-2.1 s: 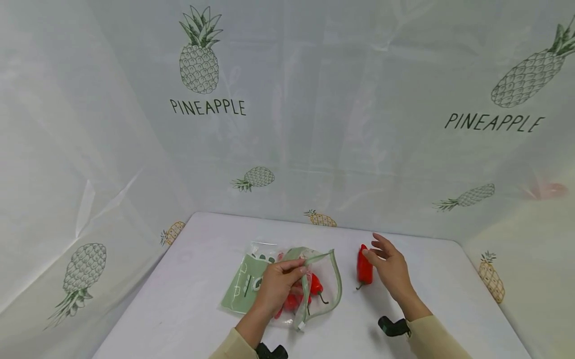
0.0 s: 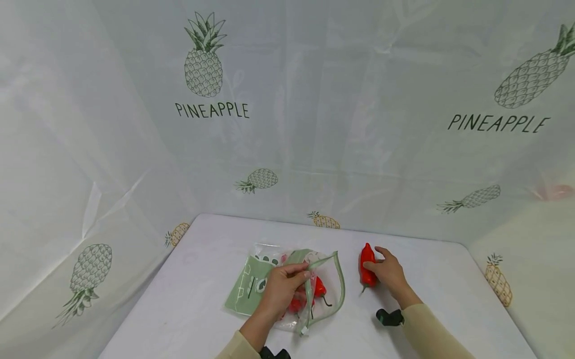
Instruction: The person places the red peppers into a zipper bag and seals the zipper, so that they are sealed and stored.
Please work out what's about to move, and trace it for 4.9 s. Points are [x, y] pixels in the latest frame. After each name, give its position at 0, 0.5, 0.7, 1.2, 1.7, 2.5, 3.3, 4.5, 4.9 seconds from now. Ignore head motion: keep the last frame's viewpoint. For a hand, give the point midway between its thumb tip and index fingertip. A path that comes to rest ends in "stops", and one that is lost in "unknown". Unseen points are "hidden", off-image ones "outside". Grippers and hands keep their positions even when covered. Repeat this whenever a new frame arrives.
red pepper: [367, 265] [367, 261] [367, 260] [362, 259] [359, 259] [353, 264] [345, 273] [318, 292] [317, 296]
right hand: [376, 259] [377, 254] [375, 253] [371, 252] [367, 250] [360, 256] [352, 265] [316, 281] [326, 275]

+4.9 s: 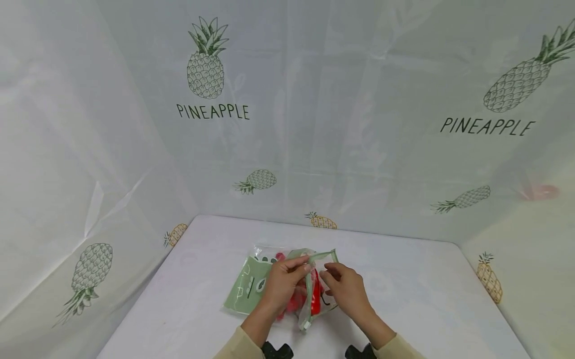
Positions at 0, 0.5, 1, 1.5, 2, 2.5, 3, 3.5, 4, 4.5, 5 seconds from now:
red pepper: [315, 292] [315, 292] [317, 297] [318, 299] [319, 302] [320, 304] [322, 298] hidden hidden hidden hidden
clear zipper bag with green cartoon print: [284, 287] [284, 288] [284, 289] [285, 290] [287, 291] [287, 291] [291, 285] [316, 268] [325, 262] [321, 265] [321, 265]
left hand: [313, 265] [313, 270] [315, 275] [318, 281] [314, 292] outside [317, 348] [311, 310] [293, 276] [282, 297] [279, 303]
right hand: [324, 273] [344, 258] [338, 260] [336, 266] [341, 267] [342, 264] [349, 260] [377, 271] [381, 306] [372, 314] [373, 312]

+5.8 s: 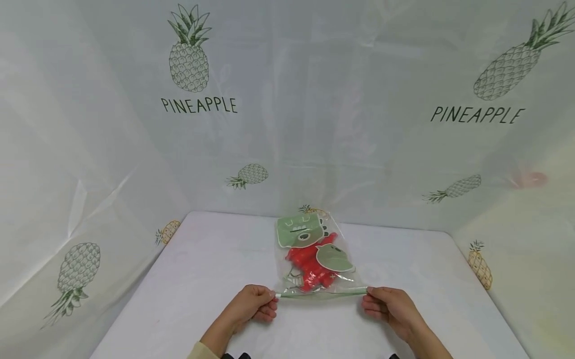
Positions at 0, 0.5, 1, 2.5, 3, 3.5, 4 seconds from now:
right hand: [368, 296] [336, 295] [295, 301] [285, 304] [289, 304] stops

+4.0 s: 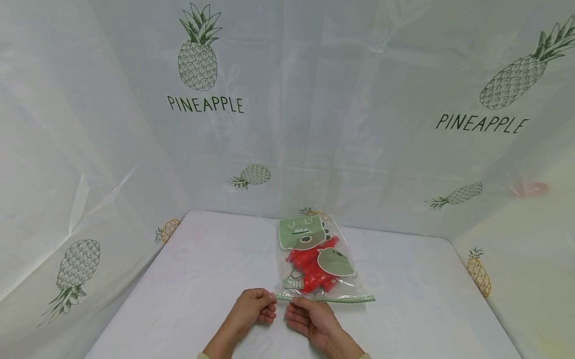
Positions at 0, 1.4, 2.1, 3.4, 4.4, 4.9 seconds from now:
right hand: [292, 307] [301, 305] [304, 306] [320, 304] [329, 305] [333, 305]

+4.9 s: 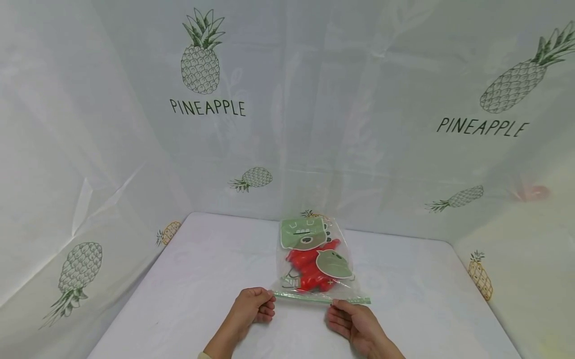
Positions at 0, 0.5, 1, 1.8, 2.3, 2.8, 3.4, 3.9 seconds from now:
left hand: [276, 302] [275, 302] [274, 301] [272, 300] [271, 300] [269, 299] [264, 300] [260, 303]
right hand: [334, 308] [335, 308] [340, 308] [346, 308] [349, 308] [356, 309] [355, 312] [352, 315]

